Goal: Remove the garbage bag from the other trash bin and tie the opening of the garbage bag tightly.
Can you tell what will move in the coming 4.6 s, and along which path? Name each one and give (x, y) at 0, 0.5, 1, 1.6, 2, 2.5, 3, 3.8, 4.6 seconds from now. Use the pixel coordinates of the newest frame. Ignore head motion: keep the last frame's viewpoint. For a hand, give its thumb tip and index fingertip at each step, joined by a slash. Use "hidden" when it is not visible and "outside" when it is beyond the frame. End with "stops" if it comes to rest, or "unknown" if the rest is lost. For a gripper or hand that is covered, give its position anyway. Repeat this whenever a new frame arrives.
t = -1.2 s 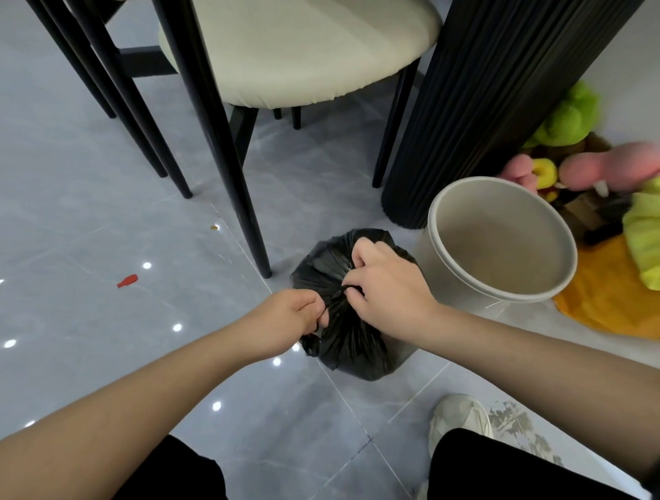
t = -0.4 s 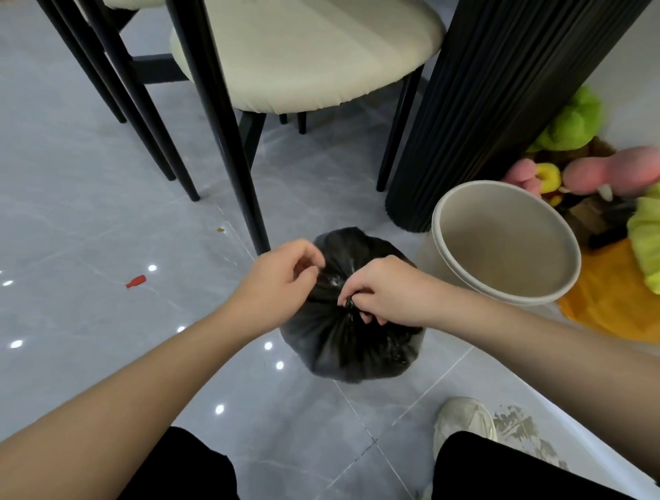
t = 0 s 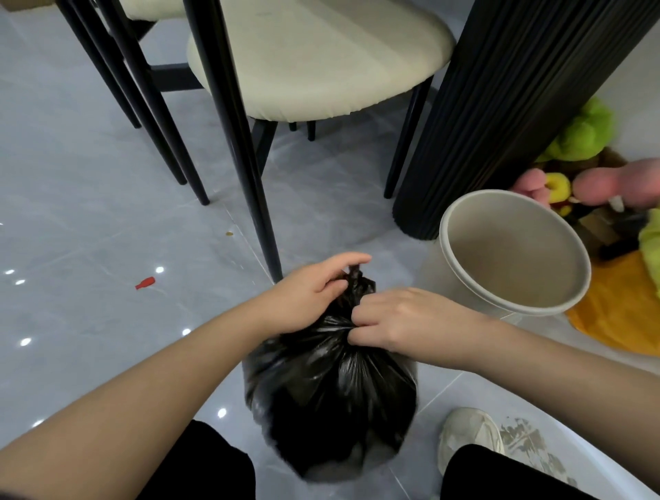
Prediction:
full black garbage bag: (332, 379) (338, 391) (341, 362) (343, 396) (365, 396) (330, 304) (350, 317) (360, 317) (367, 310)
left hand: (345, 281)/(372, 257) (360, 306)/(380, 298) (352, 290)/(325, 296) (350, 307)/(355, 313) (357, 284)/(368, 283) (350, 254)/(350, 255) (365, 268)/(373, 230) (335, 246)/(333, 247) (364, 251)/(365, 257)
right hand: (371, 332)/(367, 341) (358, 343)/(366, 356) (369, 329)/(362, 337) (359, 338)/(347, 347) (365, 312)/(354, 311) (368, 278)/(362, 274) (382, 265)/(371, 258) (375, 265)/(363, 257) (372, 252)/(369, 251)

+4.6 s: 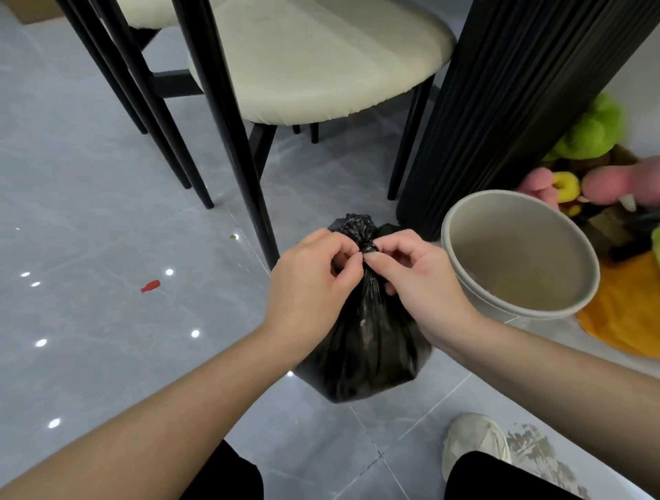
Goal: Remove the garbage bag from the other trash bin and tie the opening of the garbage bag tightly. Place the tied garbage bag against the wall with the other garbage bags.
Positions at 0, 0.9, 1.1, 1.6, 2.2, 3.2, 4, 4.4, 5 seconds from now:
full black garbage bag: (363, 314) (354, 322) (353, 308) (373, 314) (354, 182) hidden outside outside outside
left hand: (359, 254)/(360, 260) (355, 261)/(364, 255) (349, 251)/(350, 261) (356, 268)/(351, 277) (311, 79)/(300, 74) unknown
right hand: (368, 255)/(364, 254) (366, 257)/(353, 264) (359, 261)/(351, 268) (369, 266)/(361, 262) (328, 150)/(310, 157) unknown

